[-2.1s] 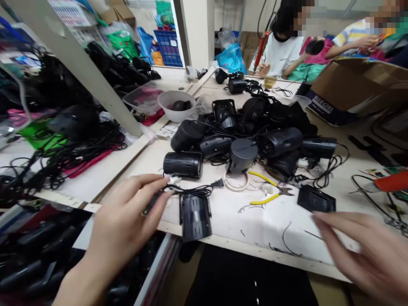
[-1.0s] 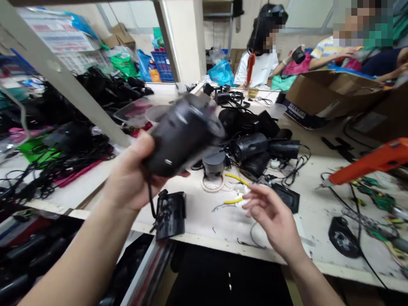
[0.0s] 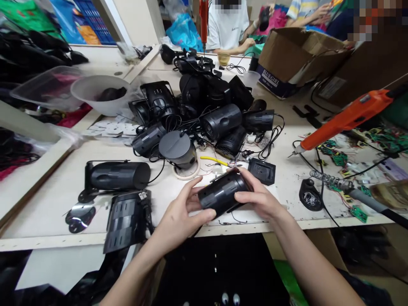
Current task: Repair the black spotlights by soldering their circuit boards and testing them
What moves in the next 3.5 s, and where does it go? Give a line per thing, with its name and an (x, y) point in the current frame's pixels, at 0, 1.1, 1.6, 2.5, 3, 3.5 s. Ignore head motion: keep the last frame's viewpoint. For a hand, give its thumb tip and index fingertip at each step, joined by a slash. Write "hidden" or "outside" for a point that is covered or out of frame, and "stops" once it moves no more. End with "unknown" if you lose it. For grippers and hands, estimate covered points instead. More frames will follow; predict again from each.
orange electric screwdriver: (344, 120) (362, 104) (332, 147) (350, 130) (324, 122) (324, 122)
left hand: (213, 211)/(201, 179) (229, 214)/(214, 183) (226, 215)/(226, 201) (234, 223)/(238, 222) unknown
right hand: (235, 193)/(229, 171) (307, 123)/(358, 94) (391, 153)/(299, 130) (387, 123)/(339, 121) (308, 158)/(320, 148) unknown

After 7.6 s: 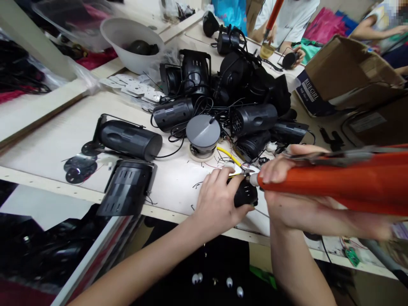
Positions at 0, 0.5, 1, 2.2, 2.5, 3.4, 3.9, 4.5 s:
black spotlight with power cord: (244, 192) (221, 204) (217, 202) (234, 198) (231, 196) (229, 200) stops
orange electric screwdriver: (347, 181) hidden hidden (391, 182) (397, 178) (405, 183) stops
left hand: (248, 203)/(244, 179) (222, 220)/(215, 186) (221, 216)/(220, 188) (231, 212)/(220, 191) (223, 216)/(218, 190) (218, 216)/(217, 189) (218, 213)/(216, 189) (215, 212)/(216, 190)

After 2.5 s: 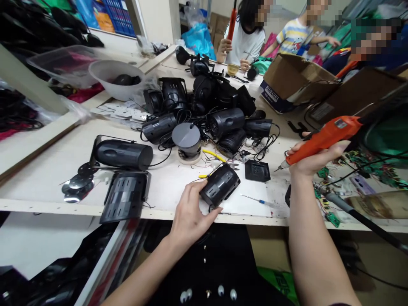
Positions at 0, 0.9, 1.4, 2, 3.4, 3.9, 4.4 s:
black spotlight half cover with bracket: hidden (220, 181) (220, 180) (221, 179) (265, 171) stops
right hand: (353, 146)/(305, 137) (212, 201)/(223, 166) (213, 200)/(226, 167) (213, 201)/(227, 169) (257, 203)/(249, 196) unknown

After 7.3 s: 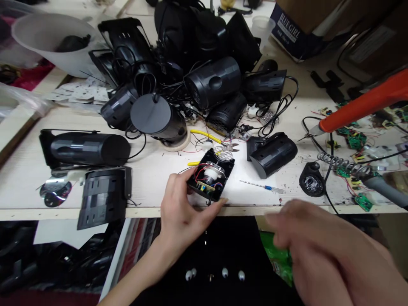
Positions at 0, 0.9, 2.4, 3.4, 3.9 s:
left hand: (219, 195)/(198, 167) (221, 191)/(200, 165) (221, 197)/(207, 156) (224, 195)/(202, 153) (226, 197)/(205, 155)
right hand: (301, 205)/(265, 199) (228, 169)/(223, 168) (229, 175)/(214, 173) (239, 173)/(227, 163) (239, 175)/(228, 167)

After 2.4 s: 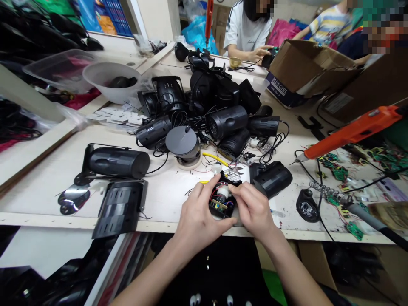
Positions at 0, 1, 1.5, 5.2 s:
black spotlight with power cord: (222, 198) (223, 195) (223, 198) (211, 195)
left hand: (229, 216)/(219, 177) (233, 213)/(214, 174) (234, 214)/(218, 176) (183, 233)/(179, 236)
right hand: (237, 194)/(225, 191) (246, 192)/(236, 183) (246, 194)/(237, 187) (234, 258)/(225, 254)

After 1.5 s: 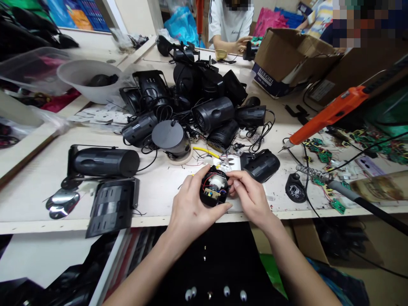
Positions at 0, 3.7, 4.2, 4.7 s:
black spotlight with power cord: (214, 187) (202, 186) (206, 190) (202, 188)
left hand: (225, 201)/(208, 166) (177, 222)/(174, 226) (210, 209)/(192, 178) (200, 204)/(185, 180)
right hand: (236, 181)/(226, 176) (228, 241)/(221, 240) unknown

